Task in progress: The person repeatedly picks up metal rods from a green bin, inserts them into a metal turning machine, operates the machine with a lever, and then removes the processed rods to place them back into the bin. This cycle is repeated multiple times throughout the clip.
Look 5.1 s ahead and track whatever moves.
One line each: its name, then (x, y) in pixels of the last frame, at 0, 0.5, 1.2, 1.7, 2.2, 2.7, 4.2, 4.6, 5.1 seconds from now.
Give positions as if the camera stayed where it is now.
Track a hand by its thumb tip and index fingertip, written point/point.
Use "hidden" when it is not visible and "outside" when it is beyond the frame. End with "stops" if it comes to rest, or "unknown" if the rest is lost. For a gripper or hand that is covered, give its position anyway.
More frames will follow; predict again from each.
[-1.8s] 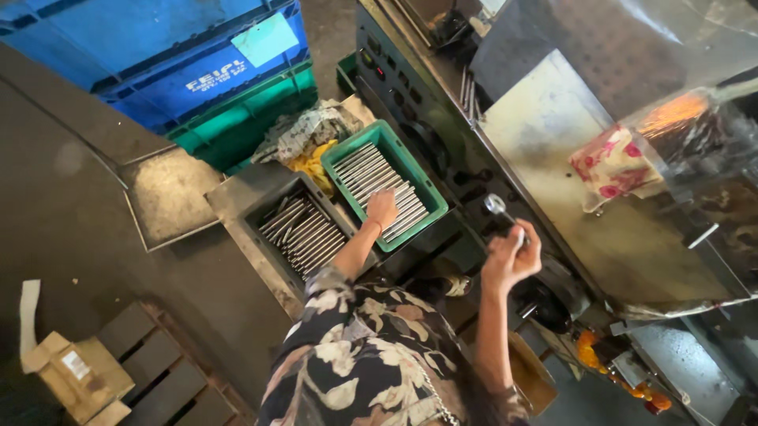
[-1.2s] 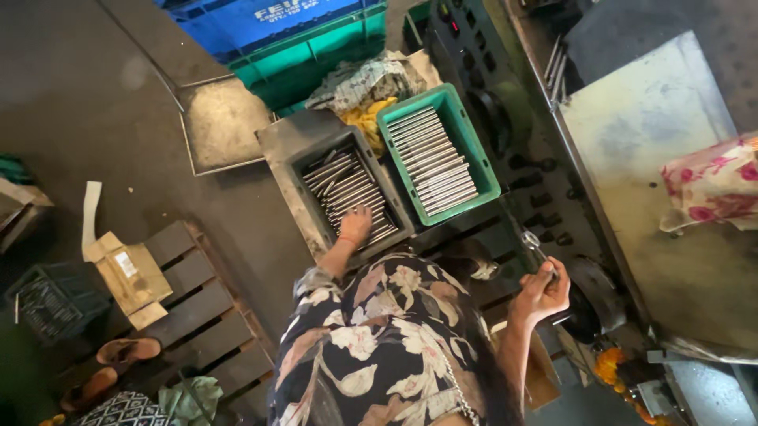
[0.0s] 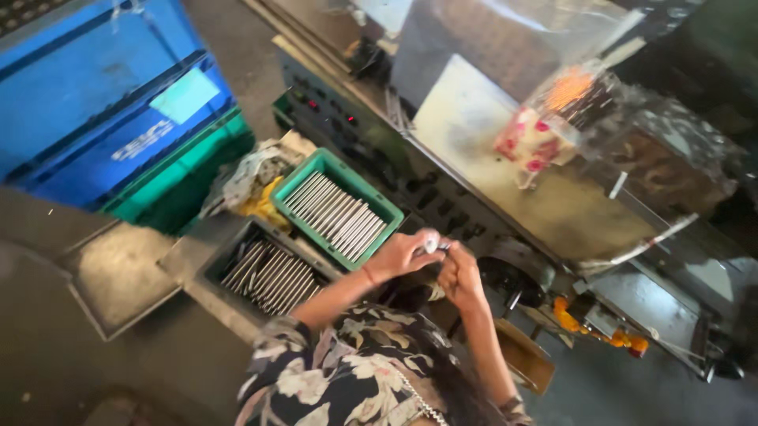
ring-shaped metal clamp: (431, 243) (439, 230) (465, 232) (489, 218) (555, 165) (626, 70) (632, 33) (606, 34) (608, 31)
ring-shaped metal clamp: hidden hidden hidden hidden hidden hidden (628, 40) (603, 41) (605, 39)
steel rod: (420, 250) (405, 257) (421, 258) (441, 255) (496, 209) (598, 107) (618, 67) (597, 64) (601, 58)
steel rod: hidden hidden hidden hidden hidden hidden (640, 58) (617, 54) (621, 51)
small metal tightening key: hidden (454, 248) (480, 262) (503, 246) (567, 202) hidden hidden hidden hidden
left hand: (440, 255)/(437, 238) (449, 236)/(443, 236) (478, 242)/(474, 240) (501, 226)/(493, 225) (565, 174)/(557, 175) (652, 52)/(640, 57) (662, 35)/(642, 25) (636, 33)/(611, 25) (640, 22)/(613, 21)
right hand: (457, 242)/(447, 250) (454, 247)/(460, 246) (472, 270)/(467, 269) (498, 249)/(485, 265) (560, 206)/(577, 218) outside outside outside outside

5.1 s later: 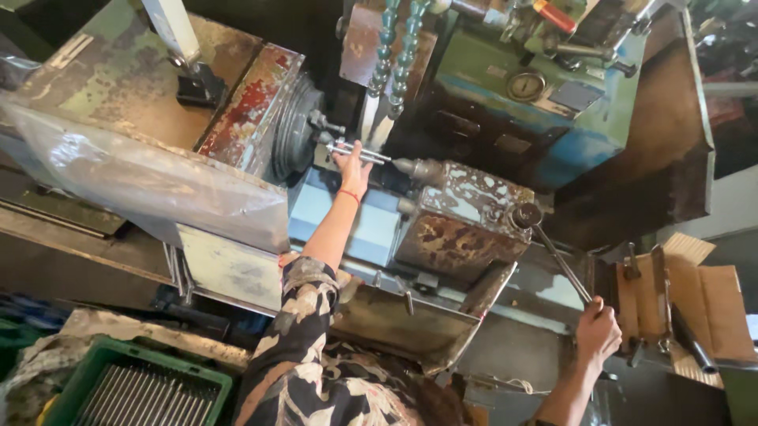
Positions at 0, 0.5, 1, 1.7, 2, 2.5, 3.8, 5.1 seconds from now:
ring-shaped metal clamp: (335, 144) (340, 144) (323, 163) hidden hidden hidden hidden hidden
ring-shaped metal clamp: (338, 150) (337, 151) (315, 223) (151, 412) outside outside outside outside
steel rod: (360, 157) (356, 167) (314, 239) (149, 422) outside outside outside hidden
left hand: (360, 130)/(340, 127) (353, 123)/(341, 129) (336, 232)/(326, 238) (175, 409)/(157, 414) outside outside outside outside
right hand: (599, 290)/(596, 309) (599, 325)/(600, 333) (481, 402)/(468, 401) (244, 410)/(241, 417) outside outside outside outside

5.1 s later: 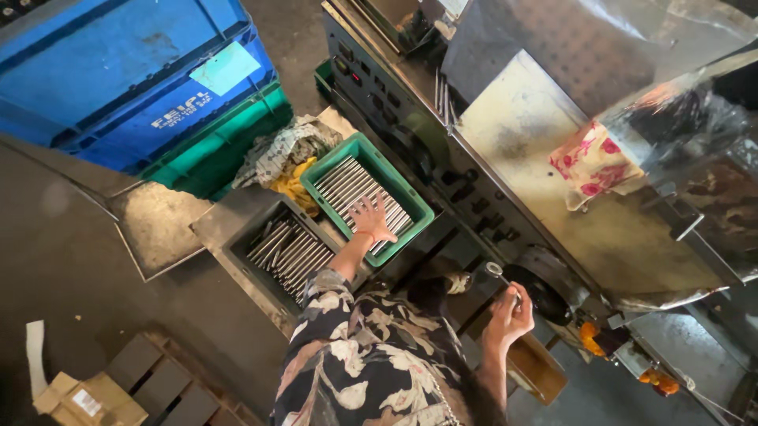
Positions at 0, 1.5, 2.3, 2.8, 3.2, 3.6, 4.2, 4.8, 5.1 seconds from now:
ring-shaped metal clamp: (494, 270) (481, 266) (459, 263) (456, 260) (471, 242) (487, 247) (489, 287) (551, 235) (588, 231)
steel rod: hidden hidden (283, 268) (345, 247) (450, 249) (452, 273) (478, 290) (541, 243) (582, 235)
small metal tightening key: hidden hidden hidden hidden hidden hidden hidden (565, 266) (604, 277)
left hand: (401, 242)/(378, 184) (334, 164)/(335, 154) (294, 261)/(293, 258) (358, 249)/(355, 242) (455, 251)/(463, 227) (476, 258)/(486, 232) (491, 307)/(505, 289) (574, 254)/(566, 244) (616, 251)/(608, 241)
right hand: (512, 288)/(512, 283) (497, 283)/(499, 279) (476, 278)/(478, 273) (473, 276)/(475, 270) (494, 265)/(492, 257) (510, 277)/(507, 268) (513, 282)/(503, 300) (566, 267)/(570, 261) (601, 264)/(597, 252)

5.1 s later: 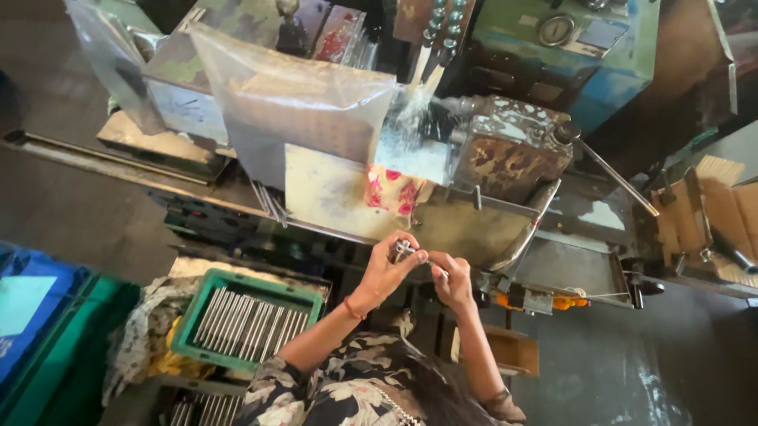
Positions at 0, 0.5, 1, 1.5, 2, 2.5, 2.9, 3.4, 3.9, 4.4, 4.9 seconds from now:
steel lever with ball hub: (616, 175) (616, 175) (616, 175) (611, 161) (612, 158) (611, 158) (612, 159) (613, 167) (620, 172) stops
ring-shaped metal clamp: hidden hidden (412, 73) (412, 73) (421, 76) (411, 79) (411, 76) (413, 76) (417, 64) (400, 138) (300, 267)
ring-shaped metal clamp: (403, 247) (461, 182) (509, 127) (430, 85) (431, 84) (409, 74) (408, 71) (411, 72) (414, 58) (419, 68) hidden
steel rod: hidden hidden (430, 83) (430, 83) (434, 94) (426, 86) (426, 82) (430, 81) (434, 78) (398, 150) (300, 275)
steel rod: (396, 256) (436, 229) (475, 178) (429, 120) (431, 118) (419, 93) (418, 90) (421, 89) (431, 87) (422, 91) (422, 91)
small metal tightening key: (439, 271) (486, 207) (531, 164) hidden hidden hidden hidden hidden hidden hidden hidden
left hand: (423, 253)/(415, 249) (477, 185)/(471, 186) (522, 132)/(517, 135) (444, 70)/(433, 64) (441, 72)/(428, 70) (434, 65)/(411, 63) (434, 63)/(409, 58) (437, 60)/(412, 57) (432, 45)/(422, 50) (416, 139)/(413, 153) (316, 255)/(308, 269)
right hand: (429, 265)/(426, 255) (481, 213)/(472, 222) (527, 168)/(520, 170) (646, 161)/(647, 186) (656, 159)/(651, 185) (656, 159)/(648, 182) (653, 159)/(647, 182) (651, 172)/(647, 191) (621, 251)/(607, 260) (554, 285)/(546, 286) (364, 265)/(357, 274)

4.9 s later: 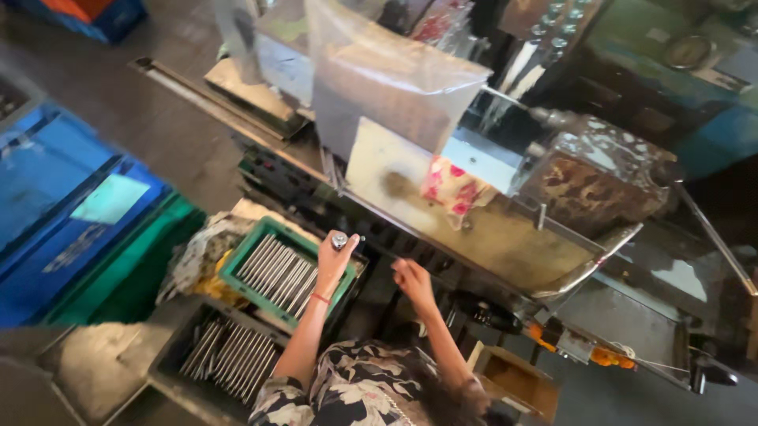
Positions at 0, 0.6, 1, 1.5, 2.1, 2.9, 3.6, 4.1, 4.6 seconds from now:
ring-shaped metal clamp: (340, 239) (283, 284) (283, 278) (345, 244) (384, 296) (370, 307) (349, 296) (369, 294) (378, 301)
steel rod: (338, 246) (284, 290) (299, 298) (290, 295) hidden hidden hidden hidden hidden
steel rod: hidden hidden hidden hidden hidden (220, 367) (335, 299) (355, 325) (369, 311)
left hand: (357, 232)/(346, 243) (296, 265)/(290, 288) (285, 257)/(284, 275) (304, 302)/(301, 283) (198, 323)/(210, 323) (224, 357)/(222, 370) (340, 299)/(341, 301) (378, 304)/(375, 290) (390, 315)/(384, 304)
right hand: (399, 255)/(390, 261) (315, 266)/(308, 271) (291, 280)/(294, 273) (366, 256)/(366, 252) (402, 307)/(405, 302) (387, 318)/(389, 311) (372, 310)/(371, 302) (395, 314)/(395, 307) (413, 310)/(403, 327)

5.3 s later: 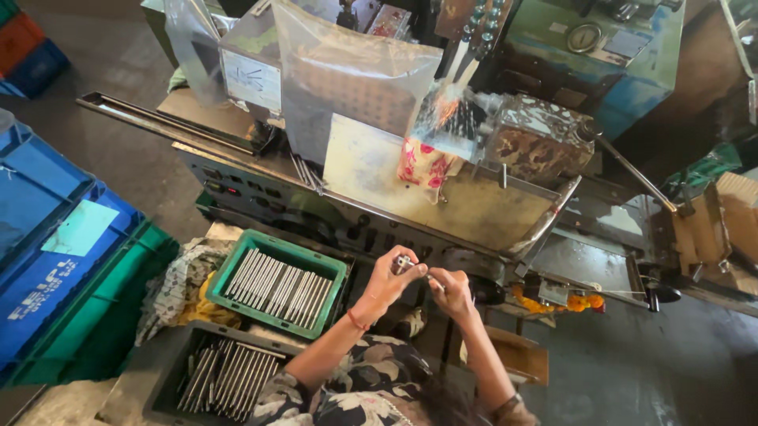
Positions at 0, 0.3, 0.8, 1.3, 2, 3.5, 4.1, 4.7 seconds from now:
steel lever with ball hub: (636, 173) (636, 173) (636, 173) (636, 173) (636, 173) (627, 159) stops
ring-shaped metal clamp: (403, 263) (400, 267) (397, 262) (396, 273) (300, 242) (465, 74) (457, 82) (465, 72)
steel rod: (397, 271) (378, 305) (377, 306) (375, 310) (318, 264) (471, 98) (465, 100) (474, 92)
small metal tightening key: (434, 280) (423, 288) (424, 277) (418, 283) hidden hidden hidden hidden
left hand: (424, 269)/(416, 265) (413, 270)/(410, 271) (412, 262)/(406, 267) (395, 265)/(390, 272) (298, 230)/(296, 248) (472, 61)/(470, 65) (468, 66)/(461, 66) (483, 58)/(476, 56)
right hand: (427, 281)/(429, 273) (418, 296)/(413, 297) (420, 282)/(426, 299) (402, 283)/(417, 289) (479, 238)/(490, 252) (672, 159)/(665, 178) stops

